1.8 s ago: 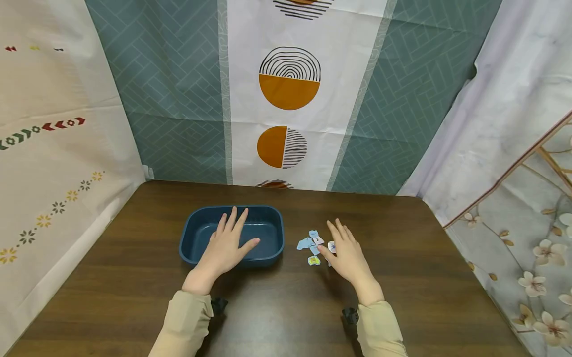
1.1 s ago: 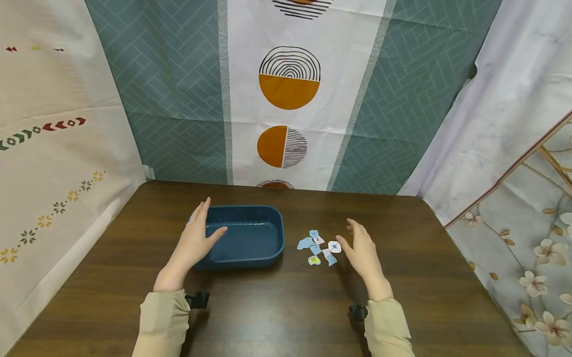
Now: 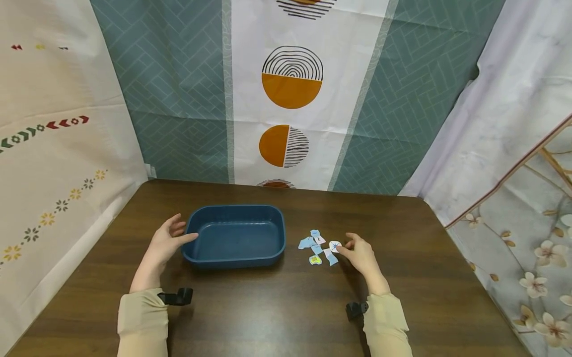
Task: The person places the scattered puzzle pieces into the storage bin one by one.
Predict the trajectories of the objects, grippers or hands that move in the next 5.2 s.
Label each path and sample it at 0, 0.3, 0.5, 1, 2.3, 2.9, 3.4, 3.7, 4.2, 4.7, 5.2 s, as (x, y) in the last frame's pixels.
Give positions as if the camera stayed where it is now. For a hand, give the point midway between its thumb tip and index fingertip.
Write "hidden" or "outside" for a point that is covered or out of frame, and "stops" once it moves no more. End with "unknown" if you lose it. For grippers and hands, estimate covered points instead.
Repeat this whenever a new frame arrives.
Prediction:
white compass puzzle piece: (335, 246) (335, 246) (335, 246) (336, 247) (340, 243) (341, 237) (307, 216) (277, 212) (237, 212) (218, 218) (216, 226)
left hand: (184, 224) (185, 226) (184, 227) (186, 233) (191, 236) (194, 236) stops
right hand: (340, 242) (339, 243) (339, 245) (336, 248) (340, 245) (342, 239) (309, 218) (277, 211) (235, 212) (216, 217) (216, 226)

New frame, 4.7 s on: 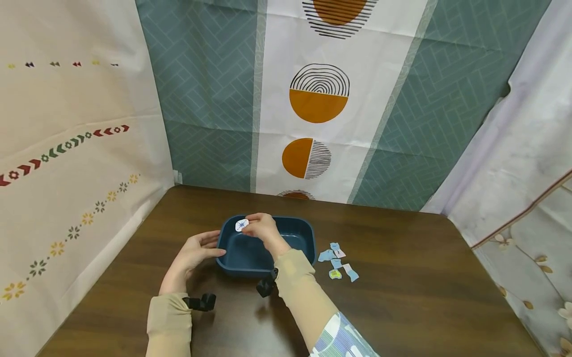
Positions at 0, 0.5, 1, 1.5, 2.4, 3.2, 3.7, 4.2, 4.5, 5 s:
white compass puzzle piece: (242, 225) (239, 233) (239, 237) (238, 240) stops
right hand: (240, 224) (239, 232) (238, 236) (237, 238) (240, 235) (268, 216) (302, 206) (333, 217) (339, 228) (342, 241)

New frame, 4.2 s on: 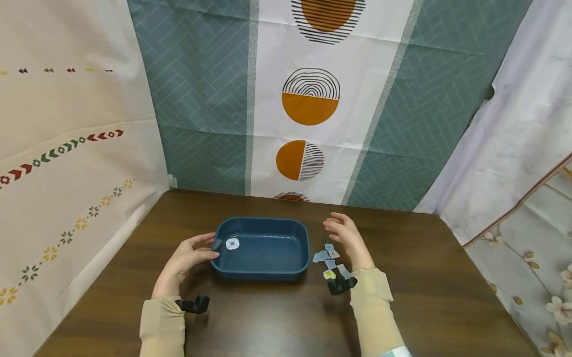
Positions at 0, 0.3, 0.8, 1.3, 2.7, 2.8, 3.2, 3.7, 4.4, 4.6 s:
blue and pink puzzle piece with dark mark: (332, 251) (332, 251) (332, 251) (332, 251) (333, 249) (334, 249) (336, 248) (338, 246) (338, 243) (336, 240)
right hand: (326, 218) (333, 228) (336, 241) (335, 247) (331, 251) (332, 251) (333, 250) (336, 248) (338, 242) (337, 238)

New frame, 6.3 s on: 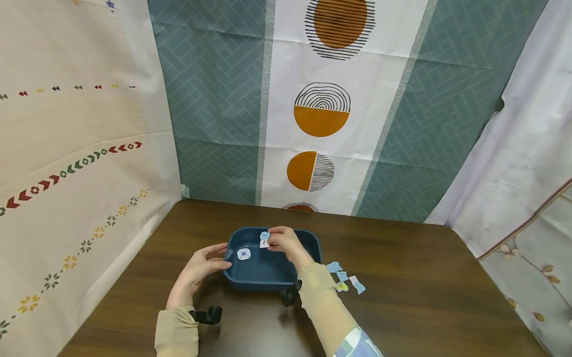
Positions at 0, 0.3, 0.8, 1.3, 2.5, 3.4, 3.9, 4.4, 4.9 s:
blue and pink puzzle piece with dark mark: (265, 240) (258, 246) (257, 251) stops
right hand: (264, 236) (257, 243) (255, 249) (256, 249) (271, 233) (323, 228) (341, 239) (352, 252) (357, 266)

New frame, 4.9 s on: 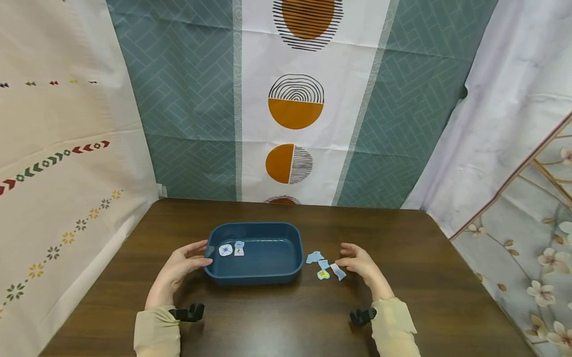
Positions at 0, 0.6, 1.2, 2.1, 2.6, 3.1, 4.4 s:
oblong blue puzzle piece with pink end: (338, 272) (338, 272) (338, 270) (341, 269) (344, 267) (346, 263) (337, 251)
right hand: (337, 254) (335, 268) (335, 272) (338, 272) (340, 266) (343, 261) (335, 248)

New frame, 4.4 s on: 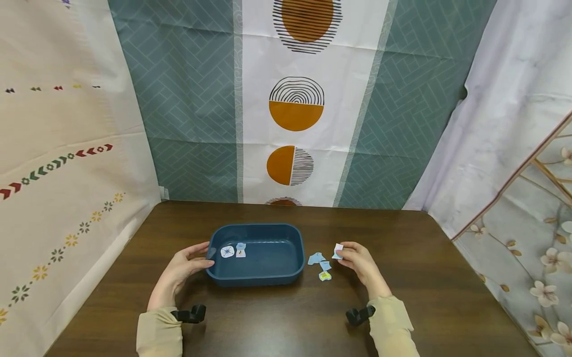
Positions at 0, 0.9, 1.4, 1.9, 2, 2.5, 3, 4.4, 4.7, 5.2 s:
oblong blue puzzle piece with pink end: (338, 252) (290, 227) (268, 235) (255, 243) (255, 244) (252, 249) stops
right hand: (337, 249) (288, 224) (267, 232) (254, 241) (253, 243) (249, 248) (249, 250) (256, 239) (264, 231) (292, 221)

